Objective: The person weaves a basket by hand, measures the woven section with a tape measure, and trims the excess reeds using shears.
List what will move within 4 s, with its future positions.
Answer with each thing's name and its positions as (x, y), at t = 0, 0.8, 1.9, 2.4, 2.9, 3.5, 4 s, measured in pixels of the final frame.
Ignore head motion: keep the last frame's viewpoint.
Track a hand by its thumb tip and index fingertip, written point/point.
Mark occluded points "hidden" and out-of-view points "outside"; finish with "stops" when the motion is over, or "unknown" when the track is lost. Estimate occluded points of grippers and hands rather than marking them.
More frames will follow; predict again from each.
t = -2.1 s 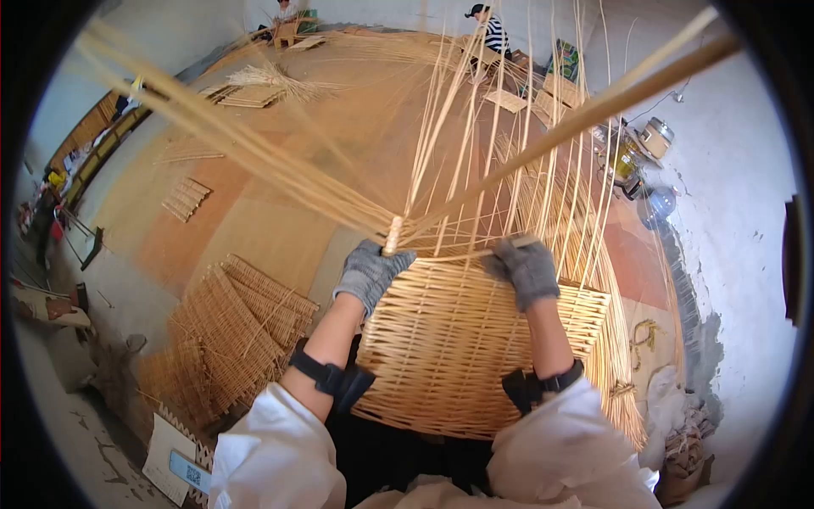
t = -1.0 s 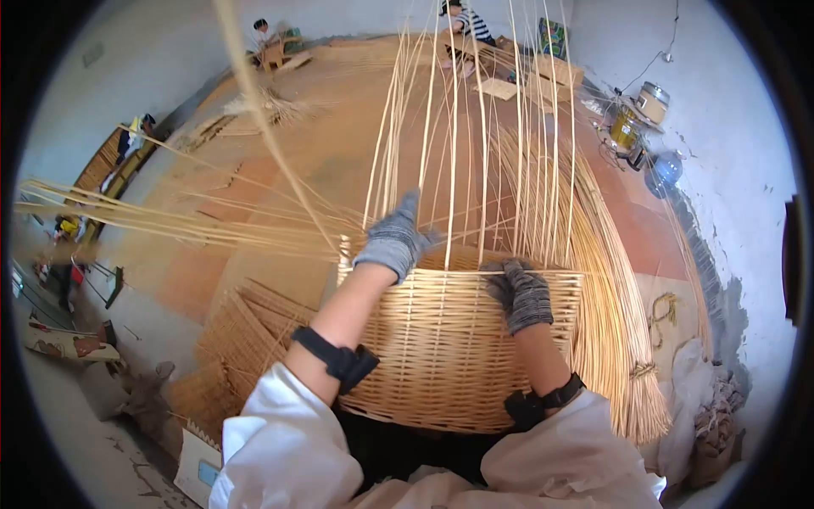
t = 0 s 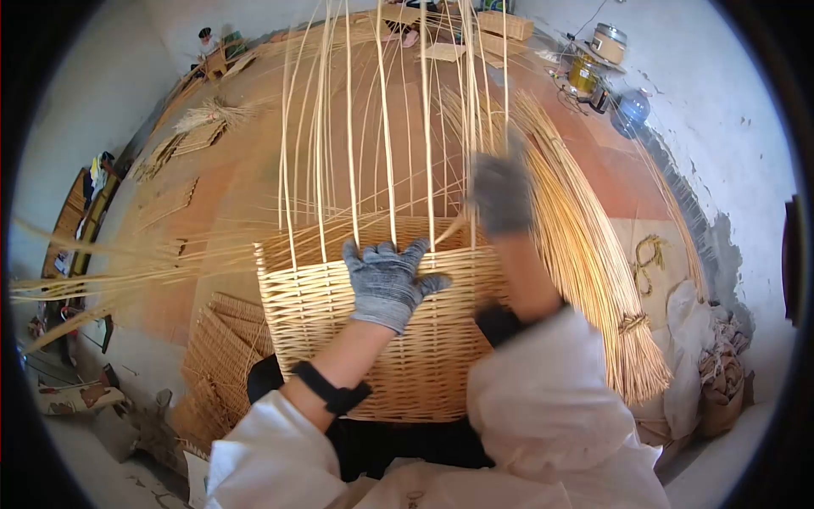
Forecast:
woven reed basket with upright stakes: (394, 318) (382, 327) (383, 334) (376, 320) (374, 324) (377, 330) (373, 334)
left hand: (442, 278)/(411, 234) (476, 310)/(443, 258) (321, 253)/(308, 242) (323, 266)/(316, 262) (308, 254)/(304, 264) (308, 252)/(304, 258) (323, 257)/(310, 259)
right hand: (476, 183)/(476, 162) (573, 247)/(567, 247) (347, 276)/(337, 267) (284, 199)/(271, 186) (319, 160)/(317, 131) (324, 269)/(333, 248) (371, 262)/(365, 260)

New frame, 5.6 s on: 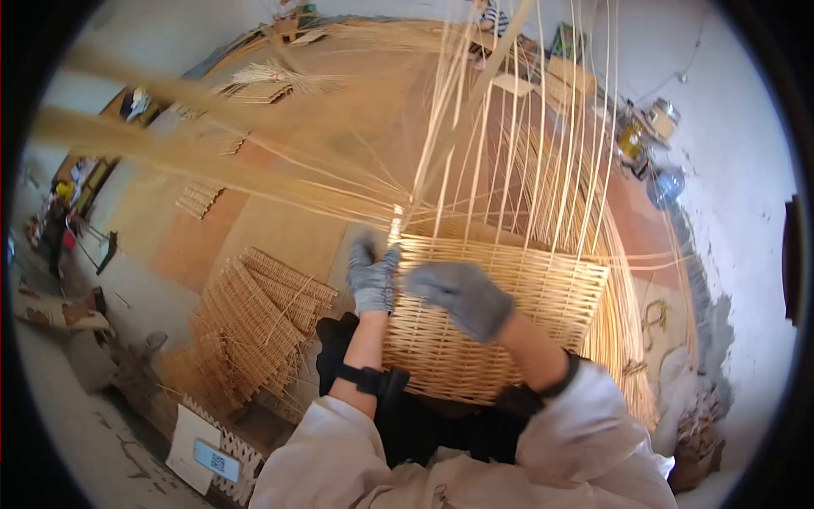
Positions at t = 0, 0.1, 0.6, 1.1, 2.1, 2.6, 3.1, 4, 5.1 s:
woven reed basket with upright stakes: (490, 316) (485, 312) (427, 314) (442, 313) (493, 307) (493, 302) (500, 308) (481, 305) (480, 311)
left hand: (402, 250)/(388, 238) (399, 246)/(389, 232) (408, 237)/(394, 223) (403, 233)/(393, 221) (436, 245)/(420, 220) (475, 227)/(460, 222) (495, 224)/(458, 211) (547, 277)/(535, 237) (415, 258)/(401, 225)
right hand: (454, 271)/(438, 252) (404, 212)/(390, 192) (366, 216)/(384, 212) (370, 222)/(377, 213) (540, 231)/(524, 234) (523, 222)/(522, 220) (582, 236)/(578, 233) (584, 225)/(593, 209) (525, 225)/(507, 222)

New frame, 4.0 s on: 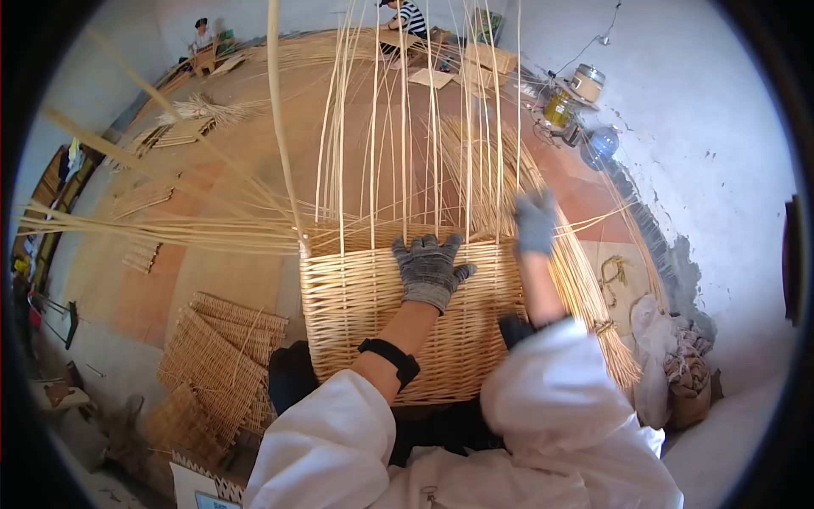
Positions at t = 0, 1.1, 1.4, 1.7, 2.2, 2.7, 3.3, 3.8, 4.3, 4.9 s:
left hand: (474, 270)/(455, 233) (336, 281)/(318, 250) (382, 279)/(360, 242) (405, 272)/(387, 240) (393, 260)/(378, 240) (316, 264)/(305, 256) (330, 237)/(311, 247) (336, 236)/(324, 247) (356, 224)/(338, 223) (422, 250)/(400, 230)
right hand: (505, 210)/(512, 191) (441, 223)/(425, 224) (376, 174)/(380, 160) (459, 225)/(460, 221) (505, 246)/(502, 234) (323, 269)/(325, 264) (367, 190)/(371, 171) (372, 180)/(374, 174) (420, 228)/(413, 228) (441, 187)/(441, 169)

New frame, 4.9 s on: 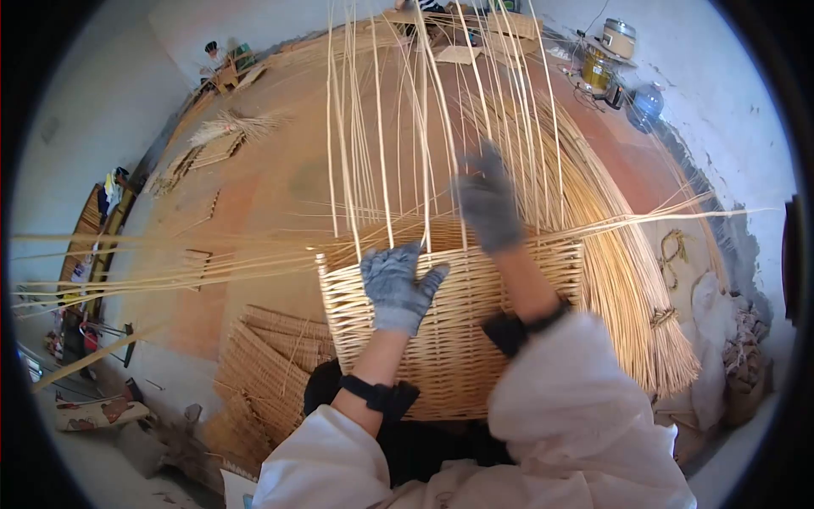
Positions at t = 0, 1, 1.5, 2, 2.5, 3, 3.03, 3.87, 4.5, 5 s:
woven reed basket with upright stakes: (448, 324) (447, 327) (424, 340) (437, 336) (439, 339) (447, 323) (446, 324) (443, 331) (444, 328) (435, 337)
left hand: (444, 265)/(417, 244) (514, 274)/(480, 234) (351, 285)/(341, 274) (344, 284)/(328, 276) (341, 283)/(334, 273) (418, 267)/(395, 241) (415, 266)/(392, 242) (483, 264)/(455, 244) (348, 275)/(332, 262) (347, 277)/(330, 263)
right hand: (457, 190)/(454, 168) (529, 215)/(526, 196) (452, 269)/(447, 249) (369, 240)/(373, 235) (419, 262)/(417, 252) (374, 153)/(370, 144) (376, 152)/(372, 143) (518, 240)/(516, 217) (283, 296)/(287, 283) (384, 218)/(388, 216)

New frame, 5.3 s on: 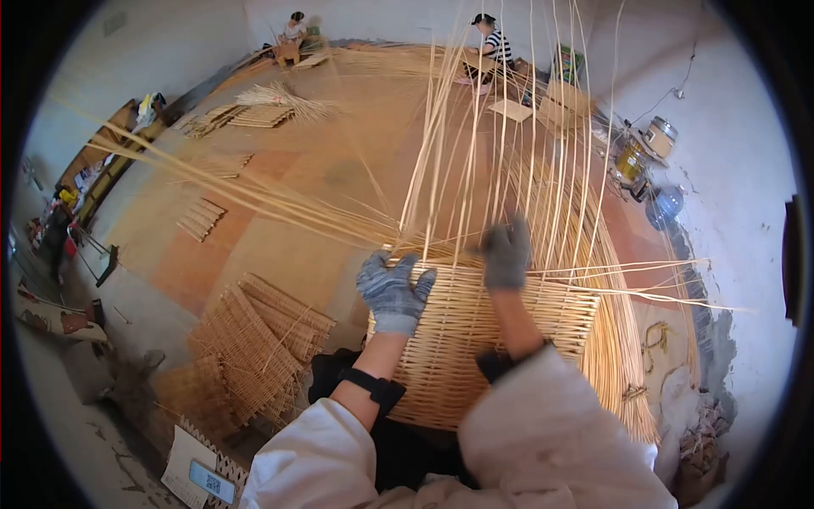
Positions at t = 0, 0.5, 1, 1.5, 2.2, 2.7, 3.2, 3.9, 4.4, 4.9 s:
woven reed basket with upright stakes: (477, 344) (474, 341) (478, 339) (458, 316) (448, 302) (462, 320) (474, 328) (461, 327) (464, 322) (480, 337)
left hand: (427, 275)/(413, 253) (469, 286)/(457, 258) (399, 281)/(387, 265) (406, 256)/(396, 244) (405, 257)/(398, 246) (400, 257)/(396, 248) (462, 283)/(446, 248) (497, 280)/(486, 251) (396, 255)/(388, 241) (389, 268)/(384, 254)
right hand: (484, 231)/(482, 224) (520, 283)/(520, 270) (348, 267)/(347, 260) (395, 221)/(397, 219) (391, 223)/(385, 212) (482, 256)/(478, 248) (487, 207)/(479, 184) (567, 284)/(569, 269) (396, 229)/(397, 216) (352, 223)/(354, 215)

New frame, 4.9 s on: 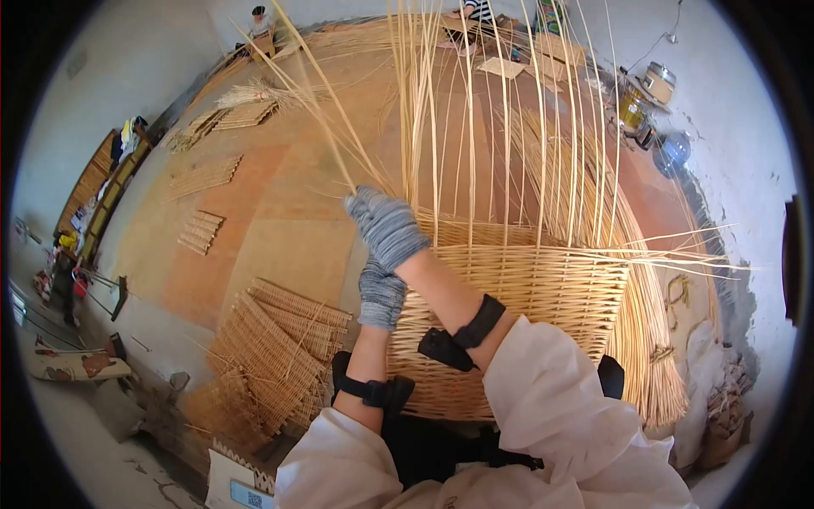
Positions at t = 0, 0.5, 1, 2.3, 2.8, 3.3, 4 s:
left hand: (395, 262)/(388, 247) (419, 264)/(403, 242) (488, 260)/(465, 232) (391, 232)/(397, 230) (394, 236)/(403, 236) (401, 239)/(402, 239) (403, 249)/(395, 241)
right hand: (343, 225)/(345, 215) (454, 238)/(452, 225) (529, 224)/(527, 211) (411, 191)/(418, 192) (416, 167)/(425, 161) (423, 187)/(414, 186) (494, 223)/(485, 224)

